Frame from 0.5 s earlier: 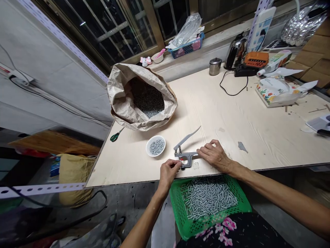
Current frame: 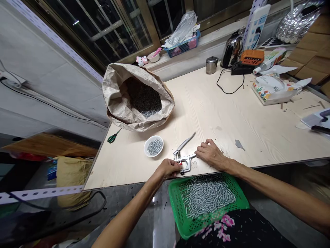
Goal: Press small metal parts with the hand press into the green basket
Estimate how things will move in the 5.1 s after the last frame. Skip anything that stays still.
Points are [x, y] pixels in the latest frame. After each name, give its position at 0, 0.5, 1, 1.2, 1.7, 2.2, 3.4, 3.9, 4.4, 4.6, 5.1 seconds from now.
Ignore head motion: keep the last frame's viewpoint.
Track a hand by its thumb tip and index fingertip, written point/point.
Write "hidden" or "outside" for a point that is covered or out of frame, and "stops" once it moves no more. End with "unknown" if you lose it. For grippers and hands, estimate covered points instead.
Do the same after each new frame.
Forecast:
silver hand press pliers: [187, 159] [187, 160] [188, 160] [187, 160] [188, 160] [194, 151] [185, 158] stops
left hand: [184, 166]/[179, 171] [187, 168]/[181, 173] [187, 167]/[182, 172] [187, 167]/[182, 172] [182, 167]/[180, 174] [196, 155]/[196, 149] [179, 167]/[180, 166] [157, 148]/[158, 148] [148, 150]/[147, 148] [148, 148]/[149, 147] [149, 153]/[154, 151]
right hand: [196, 152]/[199, 155] [196, 154]/[199, 156] [197, 162]/[193, 150] [200, 162]/[189, 141] [199, 159]/[193, 146] [200, 154]/[198, 150] [196, 152]/[196, 153] stops

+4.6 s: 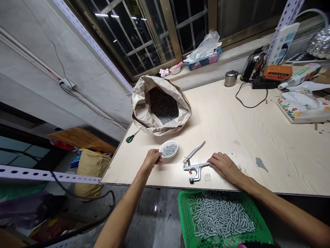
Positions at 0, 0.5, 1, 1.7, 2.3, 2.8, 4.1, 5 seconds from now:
left hand: [163, 152]/[163, 152] [164, 157]/[168, 156] [166, 159]/[166, 163] [166, 155]/[167, 156] [188, 174]/[189, 177] [190, 172]/[188, 178] [196, 178]/[189, 183] [197, 173]/[195, 169]
right hand: [211, 163]/[209, 165] [210, 163]/[209, 164] [210, 164]/[208, 164] [210, 163]/[209, 164] [212, 164]/[209, 165] [212, 163]/[211, 166] [202, 150]/[203, 151] [211, 173]/[203, 157]

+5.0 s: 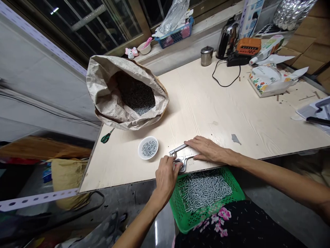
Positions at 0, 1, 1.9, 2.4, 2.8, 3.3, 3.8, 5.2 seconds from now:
left hand: [180, 161]/[178, 157] [185, 154]/[181, 141] [173, 162]/[172, 164] [172, 174]/[172, 174] [146, 141]/[148, 142] [148, 141]/[150, 142] [170, 162]/[171, 165] [179, 167]/[171, 172]
right hand: [193, 159]/[184, 145] [195, 158]/[188, 143] [190, 154]/[192, 155] [189, 151]/[192, 153] [189, 151]/[190, 153] [188, 150]/[190, 153] [190, 152]/[190, 154] [190, 162]/[180, 139]

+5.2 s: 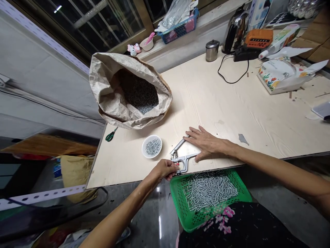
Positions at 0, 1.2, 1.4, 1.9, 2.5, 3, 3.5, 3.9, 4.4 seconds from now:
silver hand press pliers: [184, 159] [192, 150] [189, 155] [184, 153] [184, 152] stops
left hand: [183, 167]/[175, 172] [193, 151]/[191, 153] [187, 152]/[183, 141] [171, 166]/[170, 170] [154, 143]/[155, 144] [155, 142]/[156, 143] [157, 140]/[158, 141] [157, 142]/[160, 141] [158, 140]/[159, 143]
right hand: [195, 162]/[183, 139] [193, 149]/[196, 150] [197, 158]/[189, 142] [196, 149]/[197, 149] [197, 147]/[196, 148] stops

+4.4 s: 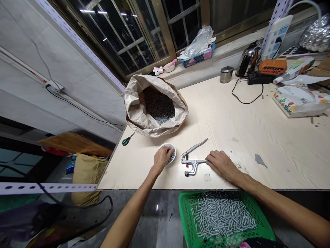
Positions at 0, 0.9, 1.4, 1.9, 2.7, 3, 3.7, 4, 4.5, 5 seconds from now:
silver hand press pliers: [194, 163] [193, 164] [193, 164] [193, 166] [194, 171] [195, 171] [203, 166] [202, 165] [193, 172] [194, 168]
left hand: [172, 149]/[172, 153] [184, 167]/[184, 170] [185, 169]/[185, 172] [187, 173]/[186, 177] [192, 179]/[184, 185] [192, 179]/[184, 185] [206, 169]/[204, 155] [205, 165]/[204, 167] [177, 170]/[178, 173] [178, 171]/[179, 176]
right hand: [208, 161]/[207, 162] [208, 160]/[208, 164] [208, 162]/[207, 164] [208, 161]/[209, 166] [206, 172]/[205, 164] [209, 172]/[197, 149] [209, 170]/[204, 158] [203, 164]/[207, 167] [208, 176]/[207, 169] [207, 164]/[209, 167]

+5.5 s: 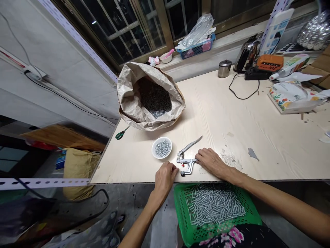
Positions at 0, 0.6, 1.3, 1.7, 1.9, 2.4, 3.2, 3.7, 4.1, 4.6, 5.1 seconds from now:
left hand: [177, 170]/[178, 173] [162, 141]/[162, 138] [157, 141]/[157, 142] [159, 139]/[158, 139] [175, 150]/[168, 140] [190, 162]/[181, 146] [183, 164]/[178, 168] [185, 165]/[180, 171] [185, 165]/[178, 172] [186, 168]/[179, 172] [185, 169]/[180, 175]
right hand: [197, 159]/[198, 160] [196, 158]/[197, 159] [195, 158]/[197, 160] [195, 158]/[196, 159] [191, 162]/[187, 152] [188, 168]/[184, 160] [200, 161]/[200, 158] [203, 159]/[204, 163] [202, 159]/[203, 162] [195, 143]/[194, 144] [195, 152]/[196, 149]

